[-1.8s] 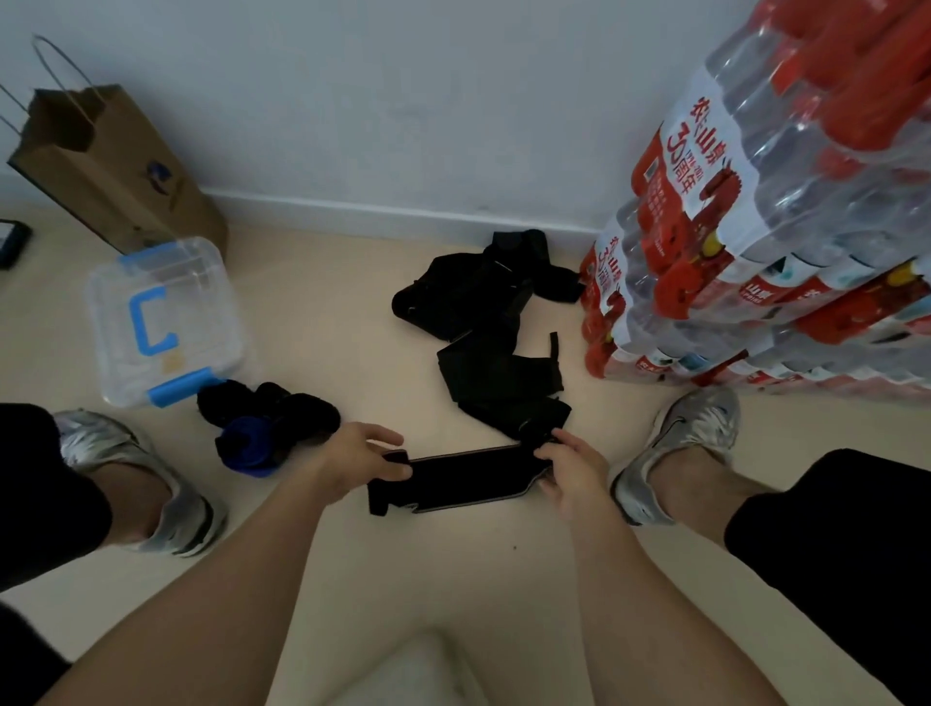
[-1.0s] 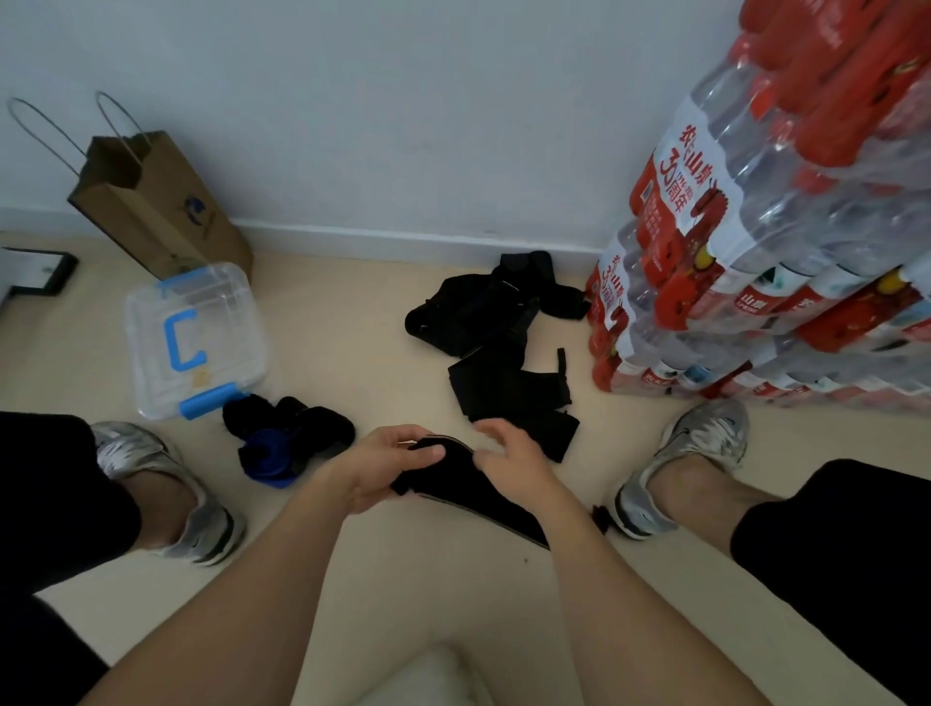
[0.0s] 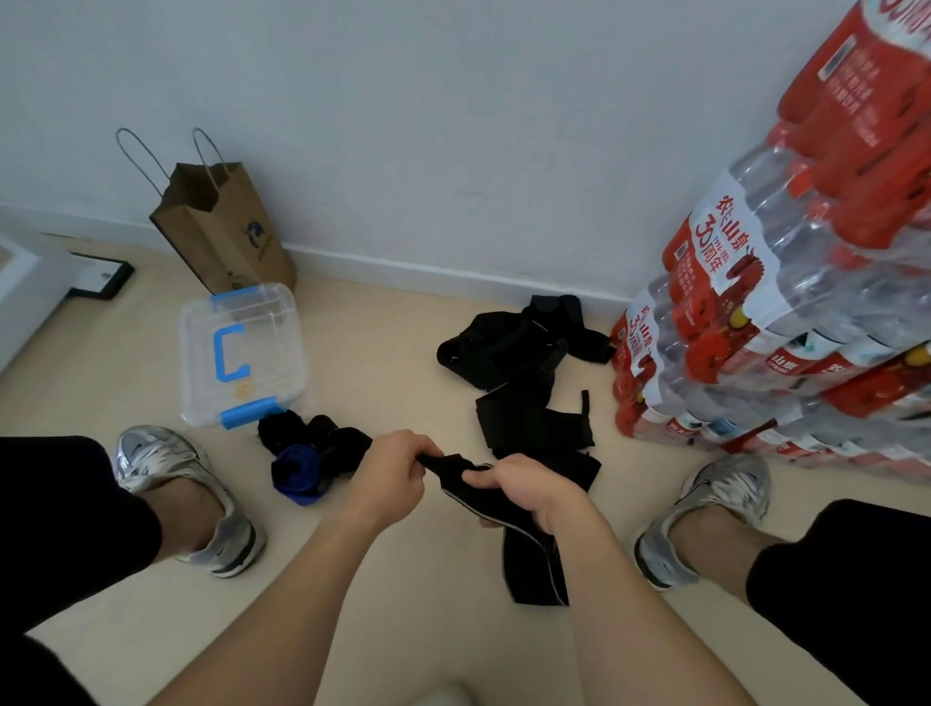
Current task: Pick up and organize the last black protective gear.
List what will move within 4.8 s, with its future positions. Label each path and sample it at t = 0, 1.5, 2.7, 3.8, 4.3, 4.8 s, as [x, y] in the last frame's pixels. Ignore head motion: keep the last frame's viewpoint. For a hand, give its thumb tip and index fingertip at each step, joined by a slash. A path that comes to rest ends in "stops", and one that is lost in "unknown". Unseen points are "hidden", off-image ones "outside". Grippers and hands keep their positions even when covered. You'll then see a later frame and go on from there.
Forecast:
black wrist wrap with striped end: [512, 518] [471, 511] [486, 516] stops
black wrist wrap with striped end: [486, 346] [486, 346] [490, 348] [475, 313] [451, 370] [411, 584]
left hand: [406, 463]/[439, 459] [353, 488]/[348, 484] [467, 376]/[458, 364] [414, 330]/[429, 329] [380, 306]/[395, 310] [351, 448]/[349, 468]
right hand: [462, 479]/[469, 491] [585, 542]/[580, 534] [483, 404]/[483, 375] [517, 295]/[515, 290] [478, 381]/[460, 379] [485, 616]/[476, 614]

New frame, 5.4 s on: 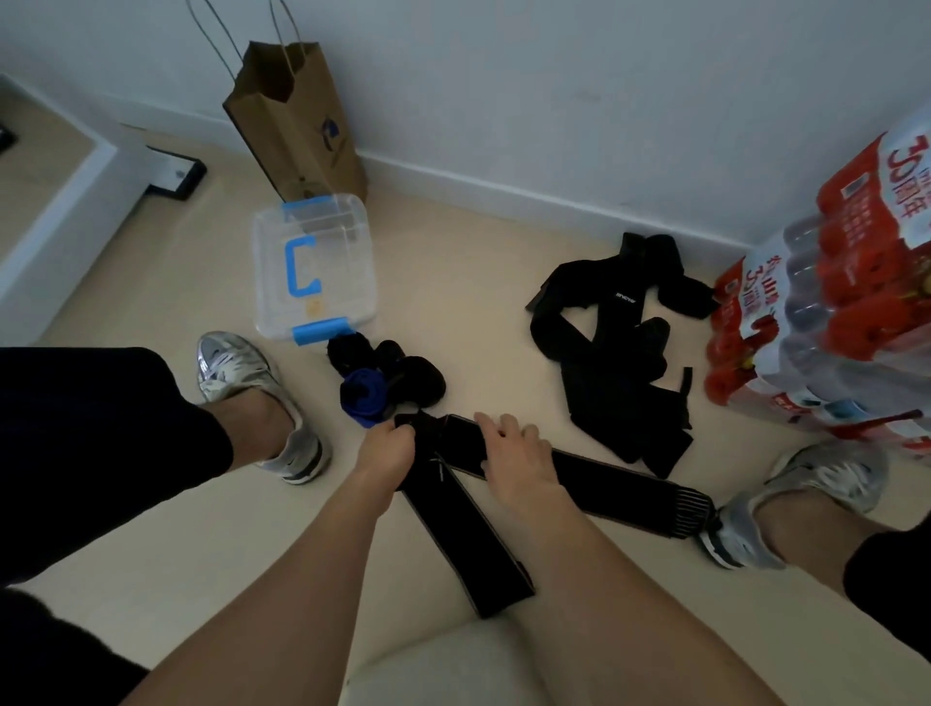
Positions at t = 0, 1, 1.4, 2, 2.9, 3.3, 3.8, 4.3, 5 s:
black wrist wrap with striped end: [570, 479] [565, 515] [586, 456] [588, 464] [623, 432] [584, 425] [575, 425] [571, 425] [583, 413]
black wrist wrap with striped end: [463, 531] [487, 474] [541, 358] [514, 365] [512, 304] [533, 311] [544, 315] [533, 310] [518, 358]
left hand: [405, 436]/[419, 440] [505, 361]/[490, 363] [542, 282]/[547, 265] [461, 242]/[483, 280] [504, 285]/[501, 257] [512, 290]/[532, 272] [523, 296]/[538, 281] [511, 286]/[497, 269] [560, 312]/[581, 299]
right hand: [492, 461]/[483, 413] [567, 429]/[556, 397] [604, 355]/[578, 351] [559, 317]/[541, 330] [608, 320]/[618, 342] [561, 291]/[540, 317] [559, 298]/[553, 301] [545, 318]/[533, 286] [580, 274]/[572, 321]

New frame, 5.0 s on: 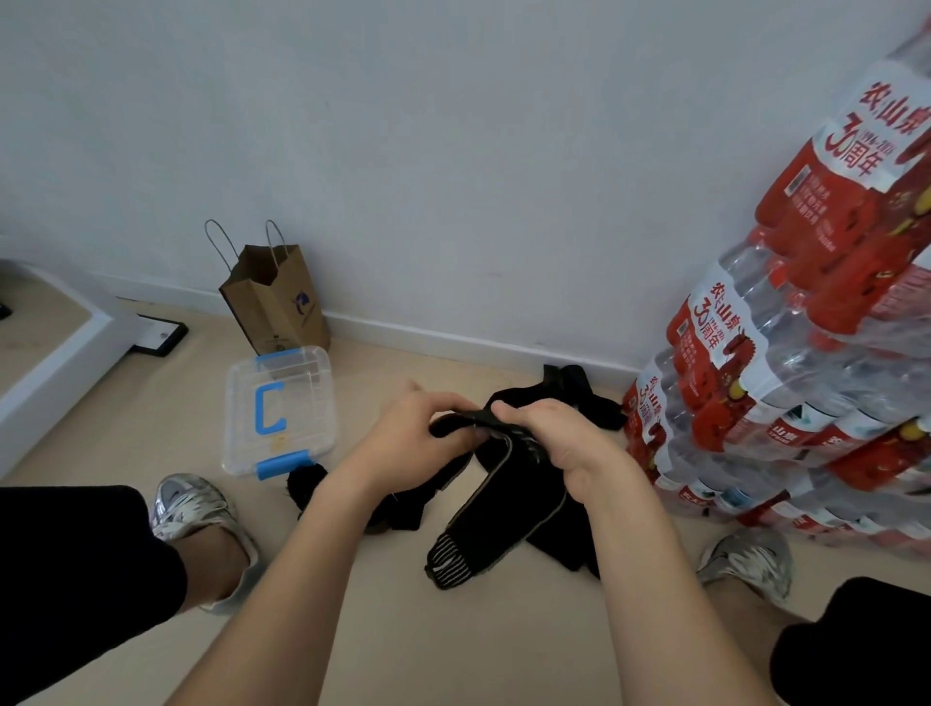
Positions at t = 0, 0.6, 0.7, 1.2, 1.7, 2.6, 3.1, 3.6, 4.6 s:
black wrist wrap with striped end: [503, 509] [529, 502] [524, 512] [496, 484] [522, 422] [612, 451] [618, 309] [574, 267] [466, 204]
black wrist wrap with striped end: [444, 466] [480, 414] [473, 429] [456, 426] [462, 466] [450, 545] [459, 360] [476, 375] [414, 327]
left hand: [475, 428]/[490, 418] [467, 407]/[492, 392] [466, 435]/[473, 431] [400, 532]/[405, 488] [399, 487]/[394, 464] [532, 464]/[534, 456] [477, 295]/[504, 312] [492, 276]/[506, 258] [465, 174]/[489, 163]
right hand: [488, 400]/[489, 436] [503, 387]/[511, 405] [499, 403]/[516, 419] [499, 369]/[506, 401] [502, 339]/[492, 369] [495, 402]/[530, 373] [647, 332]/[649, 314] [554, 189]/[546, 180] [516, 166]/[509, 155]

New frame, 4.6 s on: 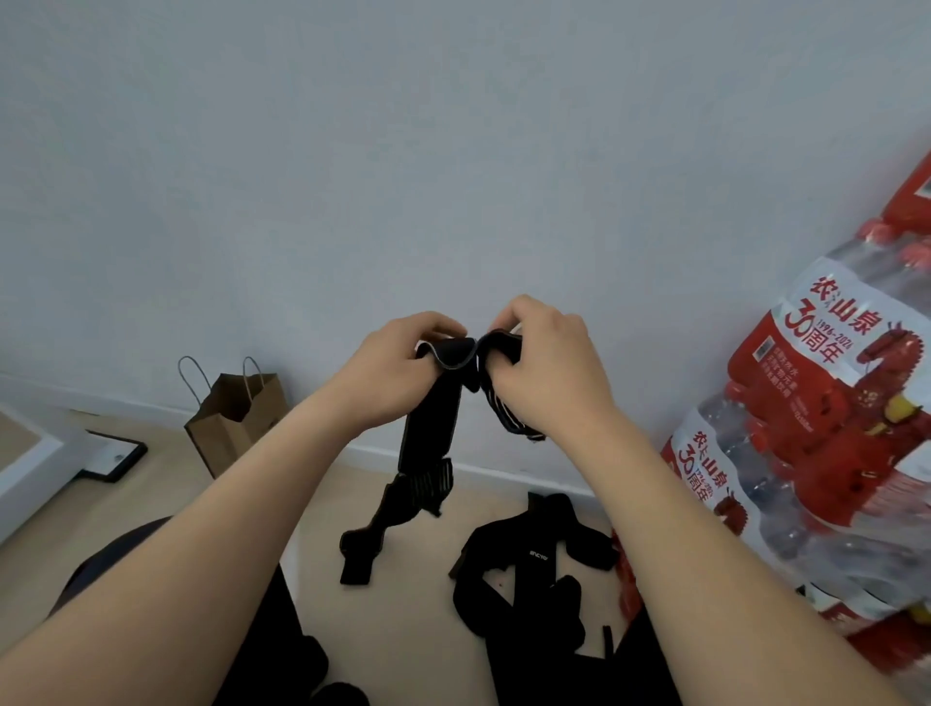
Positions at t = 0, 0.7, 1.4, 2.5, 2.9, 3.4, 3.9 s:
black wrist wrap with striped end: [448, 381] [418, 415] [434, 400] [429, 407] [434, 414] [439, 407] [437, 406]
black wrist wrap with striped end: [390, 517] [373, 586] [386, 546] [382, 556] [383, 554] [387, 546] [387, 547]
left hand: [447, 352]/[472, 342] [443, 329]/[447, 336] [438, 287]/[452, 297] [429, 305]/[435, 316] [430, 335]/[438, 314] [429, 311]/[442, 314] [430, 315]/[442, 307]
right hand: [499, 348]/[491, 337] [442, 284]/[456, 279] [455, 286]/[456, 293] [439, 316]/[442, 305] [445, 316]/[447, 309] [450, 317]/[450, 307] [444, 325]/[452, 306]

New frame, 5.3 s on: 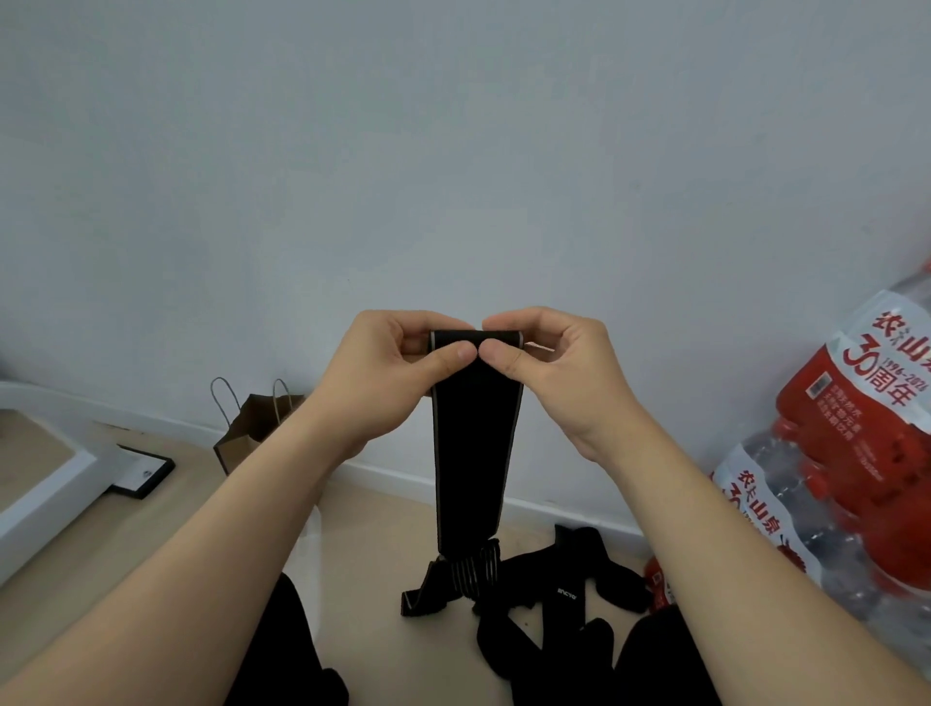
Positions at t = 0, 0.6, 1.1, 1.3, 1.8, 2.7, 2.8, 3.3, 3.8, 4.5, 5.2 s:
black wrist wrap with striped end: [476, 429] [479, 429] [476, 425] [471, 416] [470, 412] [467, 402] [465, 390] [466, 385] [460, 397] [472, 383] [426, 364]
black wrist wrap with striped end: [444, 582] [458, 590] [445, 581] [458, 573] [458, 565] [445, 553] [440, 540] [467, 540] [452, 525] [500, 524] [406, 535]
left hand: [463, 349]/[477, 338] [463, 345]/[477, 336] [457, 348]/[477, 352] [455, 350]/[470, 330] [450, 337]/[464, 333] [459, 332]/[469, 333] [456, 319]/[464, 335] [451, 320]/[461, 329] [456, 342]/[461, 340] [474, 313]/[473, 369] [408, 313]/[443, 369]
right hand: [485, 342]/[486, 328] [487, 347]/[486, 331] [481, 350]/[485, 334] [486, 323]/[480, 354] [496, 307]/[468, 318] [485, 326]/[483, 346] [484, 334]/[473, 327] [482, 321]/[476, 325] [483, 317]/[427, 337] [498, 336]/[486, 333] [450, 316]/[442, 321]

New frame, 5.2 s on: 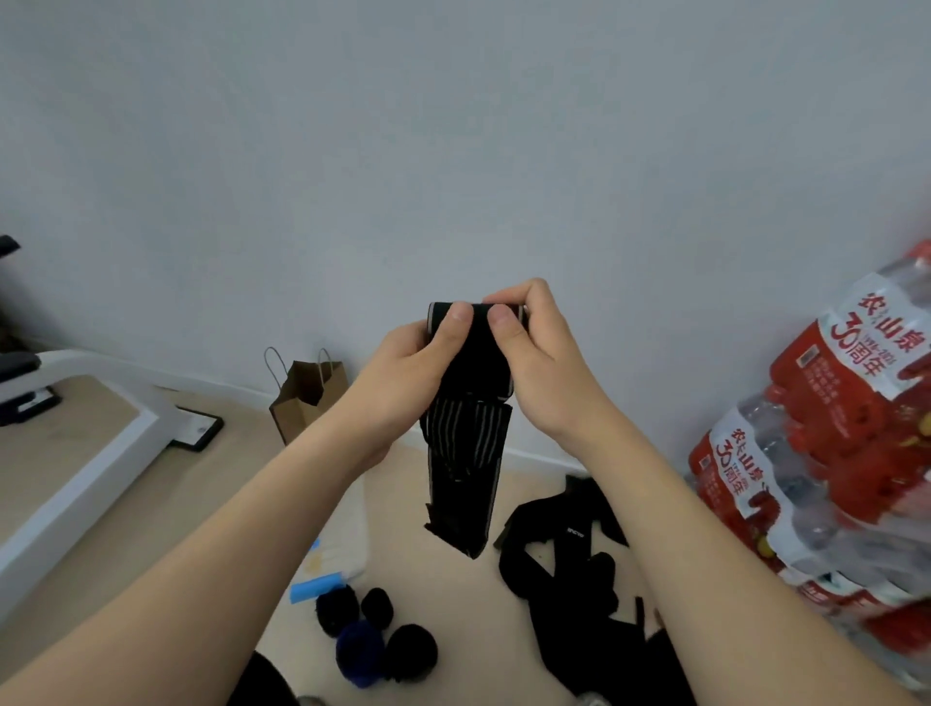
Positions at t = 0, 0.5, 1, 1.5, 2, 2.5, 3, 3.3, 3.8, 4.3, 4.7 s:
black wrist wrap with striped end: [476, 346] [505, 343] [505, 313] [518, 325] [527, 318] [523, 328] [514, 301] [472, 295] [454, 297] [463, 301] [504, 319]
black wrist wrap with striped end: [464, 477] [488, 479] [505, 415] [514, 449] [519, 388] [528, 435] [509, 409] [505, 384] [497, 382] [466, 387] [506, 411]
left hand: [463, 307]/[488, 350] [501, 320]/[502, 361] [493, 318]/[504, 299] [510, 334]/[523, 310] [512, 321]/[523, 320] [521, 327]/[528, 313] [507, 325]/[507, 286] [469, 311]/[458, 272] [447, 307]/[436, 269] [454, 317]/[461, 273] [496, 345]/[504, 303]
right hand: [495, 307]/[488, 311] [523, 322]/[518, 331] [521, 341]/[551, 304] [545, 321]/[528, 316] [542, 309]/[543, 314] [550, 306]/[534, 326] [520, 314]/[509, 324] [502, 360]/[515, 320] [482, 408]/[490, 392] [497, 373]/[508, 399] [518, 303]/[505, 322]

